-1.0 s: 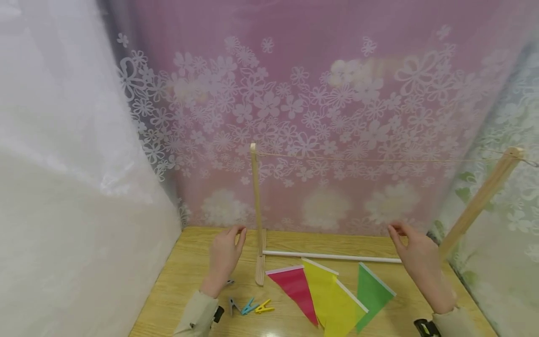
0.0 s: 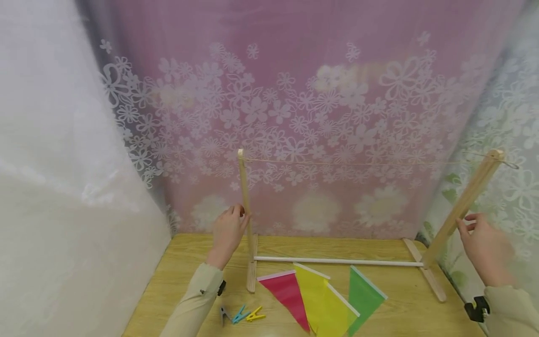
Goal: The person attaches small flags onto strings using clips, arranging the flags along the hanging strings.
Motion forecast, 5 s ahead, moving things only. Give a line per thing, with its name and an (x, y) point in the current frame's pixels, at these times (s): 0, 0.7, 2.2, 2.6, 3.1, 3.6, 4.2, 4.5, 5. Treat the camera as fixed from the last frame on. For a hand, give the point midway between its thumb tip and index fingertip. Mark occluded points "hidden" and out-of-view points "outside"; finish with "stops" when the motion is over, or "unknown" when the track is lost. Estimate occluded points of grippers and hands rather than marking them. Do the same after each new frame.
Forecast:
wooden rack with string and white crossbar: (338, 261) (338, 261) (335, 261) (331, 260) (327, 261) (321, 260) (314, 261) (312, 260) (308, 260)
left hand: (254, 214) (253, 213) (250, 214) (245, 214) (240, 214) (234, 215) (226, 216) (223, 216) (218, 216)
right hand: (469, 222) (463, 221) (459, 219) (453, 219) (447, 220) (440, 219) (432, 220) (429, 219) (423, 219)

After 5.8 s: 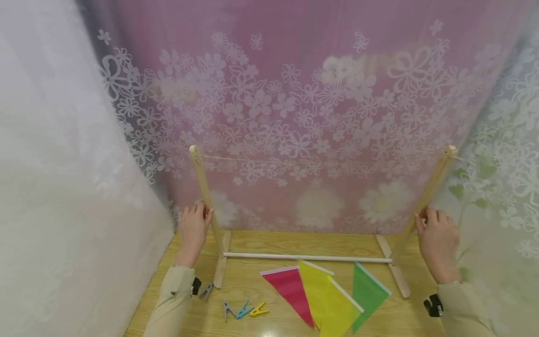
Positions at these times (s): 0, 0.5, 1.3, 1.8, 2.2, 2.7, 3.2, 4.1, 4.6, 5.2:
gray clothespin: (206, 291) (206, 291) (206, 291) (206, 291) (206, 291) (206, 291) (206, 291) (206, 291) (198, 285) (189, 291)
left hand: (216, 212) (214, 211) (210, 212) (209, 213) (208, 214) (205, 234) (207, 268) (213, 292) (211, 297) (201, 292)
right hand: (425, 216) (422, 216) (416, 213) (416, 215) (417, 216) (401, 231) (355, 244) (302, 264) stops

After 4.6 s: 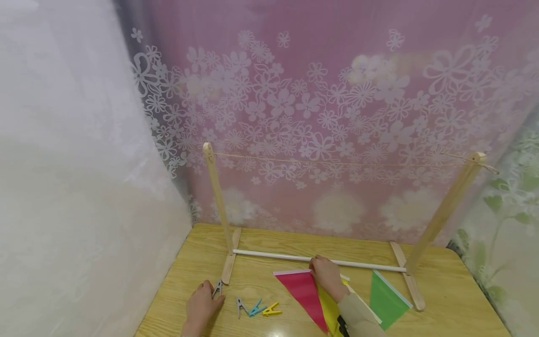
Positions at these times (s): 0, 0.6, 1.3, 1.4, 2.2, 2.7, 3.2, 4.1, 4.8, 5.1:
pink triangular flag: (303, 292) (302, 294) (297, 288) (299, 288) (286, 253) (276, 248) (272, 237) (257, 206) (249, 194) (247, 192)
gray clothespin: (217, 288) (211, 285) (218, 274) (221, 273) (229, 253) (230, 235) (227, 213) (216, 155) (231, 143) (233, 144)
left hand: (224, 294) (215, 288) (225, 270) (227, 267) (235, 245) (235, 223) (234, 201) (222, 142) (240, 129) (241, 132)
right hand: (316, 269) (317, 272) (312, 264) (312, 263) (308, 240) (301, 230) (296, 215) (284, 184) (276, 172) (274, 170)

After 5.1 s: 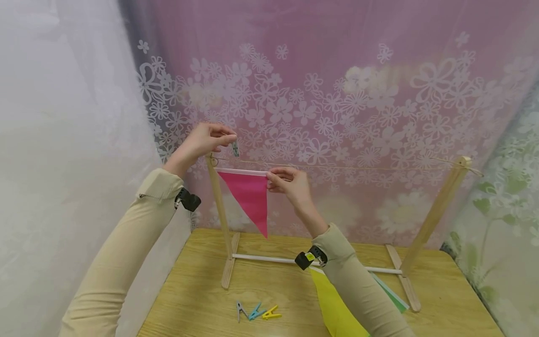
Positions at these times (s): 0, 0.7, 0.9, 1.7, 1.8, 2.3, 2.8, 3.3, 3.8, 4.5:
gray clothespin: (236, 148) (235, 152) (235, 153) (234, 153) (233, 154) (232, 156) (234, 159) stops
left hand: (242, 137) (243, 140) (242, 141) (241, 142) (241, 143) (241, 146) (242, 148) stops

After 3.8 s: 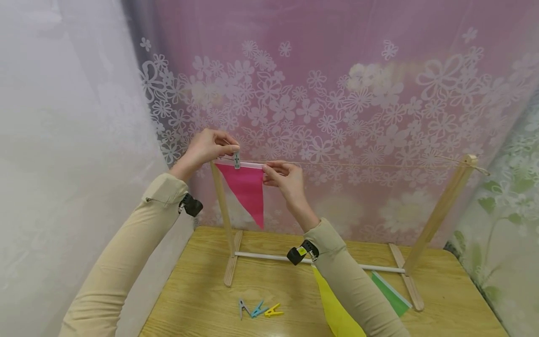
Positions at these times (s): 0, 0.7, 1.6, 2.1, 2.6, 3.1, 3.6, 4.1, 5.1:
left hand: (245, 148) (245, 149) (248, 150) (248, 148) (241, 135) (229, 146) (225, 182) (238, 226) (252, 291)
right hand: (270, 166) (269, 167) (269, 168) (270, 170) (274, 171) (291, 179) (315, 196) (335, 221) (352, 268)

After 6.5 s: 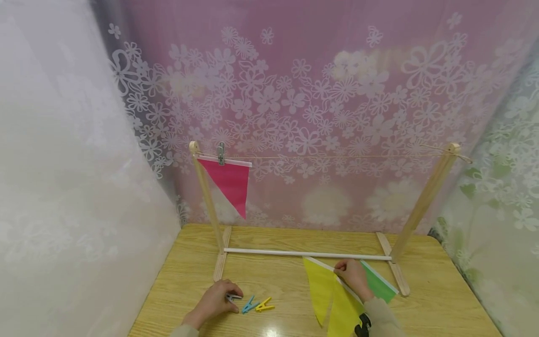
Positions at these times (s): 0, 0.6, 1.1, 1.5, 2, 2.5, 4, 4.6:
yellow triangular flag: (320, 283) (321, 282) (321, 282) (320, 281) (317, 271) (313, 266) (304, 224) (297, 213)
gray clothespin: (234, 298) (234, 290) (239, 279) (245, 271) (251, 264) (255, 255) (262, 208) (259, 178)
left hand: (248, 303) (247, 292) (252, 271) (256, 261) (260, 251) (262, 240) (270, 193) (268, 162)
right hand: (340, 269) (339, 264) (339, 263) (336, 260) (334, 254) (332, 245) (324, 203) (319, 189)

